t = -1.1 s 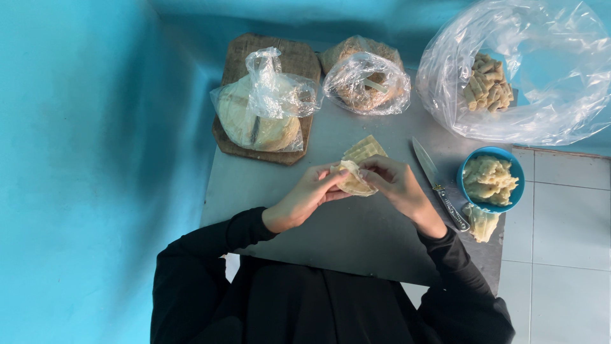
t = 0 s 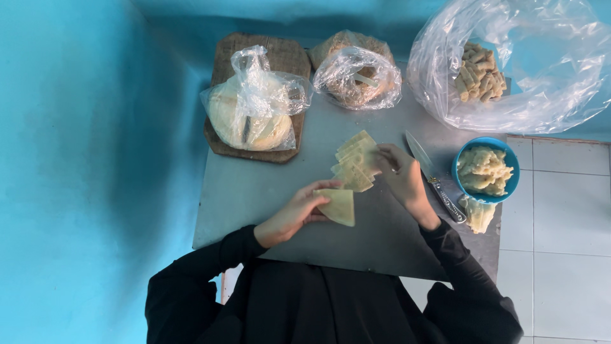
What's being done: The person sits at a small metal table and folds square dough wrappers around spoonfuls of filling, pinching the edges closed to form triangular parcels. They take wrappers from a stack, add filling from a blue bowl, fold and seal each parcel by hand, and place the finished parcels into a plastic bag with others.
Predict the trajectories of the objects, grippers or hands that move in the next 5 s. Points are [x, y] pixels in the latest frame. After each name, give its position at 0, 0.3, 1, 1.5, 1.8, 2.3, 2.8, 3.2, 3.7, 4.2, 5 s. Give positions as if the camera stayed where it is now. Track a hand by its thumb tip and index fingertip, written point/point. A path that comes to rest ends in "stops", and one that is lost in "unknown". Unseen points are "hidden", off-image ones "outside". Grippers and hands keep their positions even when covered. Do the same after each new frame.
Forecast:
stack of dough wrappers: [337, 205] [332, 203] [333, 205] [335, 203] [333, 204] [333, 205] [342, 187] [362, 170] [362, 166] [353, 175] [348, 171]
single thin dough wrapper: [373, 161] [370, 167] [367, 169] [360, 167] [350, 173] [346, 177] hidden hidden hidden hidden [354, 181]
left hand: [326, 197]/[340, 186] [322, 190]/[339, 188] [322, 192]/[339, 190] [324, 190]/[340, 187] [322, 191]/[338, 187] [321, 192]/[336, 188] [326, 179]/[342, 174] [342, 172]/[363, 164] [346, 171]/[365, 165] [355, 178]/[360, 177] [341, 168]/[350, 155]
right hand: [379, 159]/[376, 150] [356, 168]/[364, 159] [361, 163]/[366, 159] [369, 163]/[370, 146] [361, 185]/[350, 167] [355, 195]/[345, 176] [366, 193]/[363, 178] [358, 190]/[360, 180] [362, 180]/[366, 172] [364, 177]/[364, 168] [374, 162]/[374, 151]

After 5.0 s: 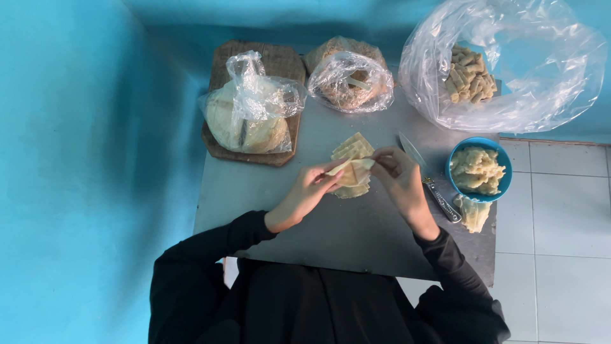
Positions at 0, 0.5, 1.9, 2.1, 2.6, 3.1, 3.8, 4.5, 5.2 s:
stack of dough wrappers: [346, 176] [332, 190] [328, 169] [344, 167] [371, 174] [366, 174] [361, 174] [356, 171] [359, 180]
single thin dough wrapper: [360, 168] [381, 156] [349, 188] [353, 193] hidden hidden hidden hidden hidden
single thin dough wrapper: hidden hidden hidden hidden hidden hidden hidden [380, 168] [399, 166]
left hand: [339, 172]/[348, 160] [315, 187]/[330, 186] [306, 170]/[324, 169] [319, 168]/[339, 165] [341, 175]/[362, 178] [361, 196]/[370, 187] [355, 187]/[363, 179] [343, 167]/[356, 162] [339, 175]/[354, 177]
right hand: [371, 166]/[371, 156] [390, 152]/[382, 145] [349, 202]/[343, 187] [346, 201]/[350, 186] [359, 196]/[368, 188] [372, 187]/[371, 180] [361, 184]/[361, 175] [401, 165]/[391, 161] [424, 153]/[417, 148]

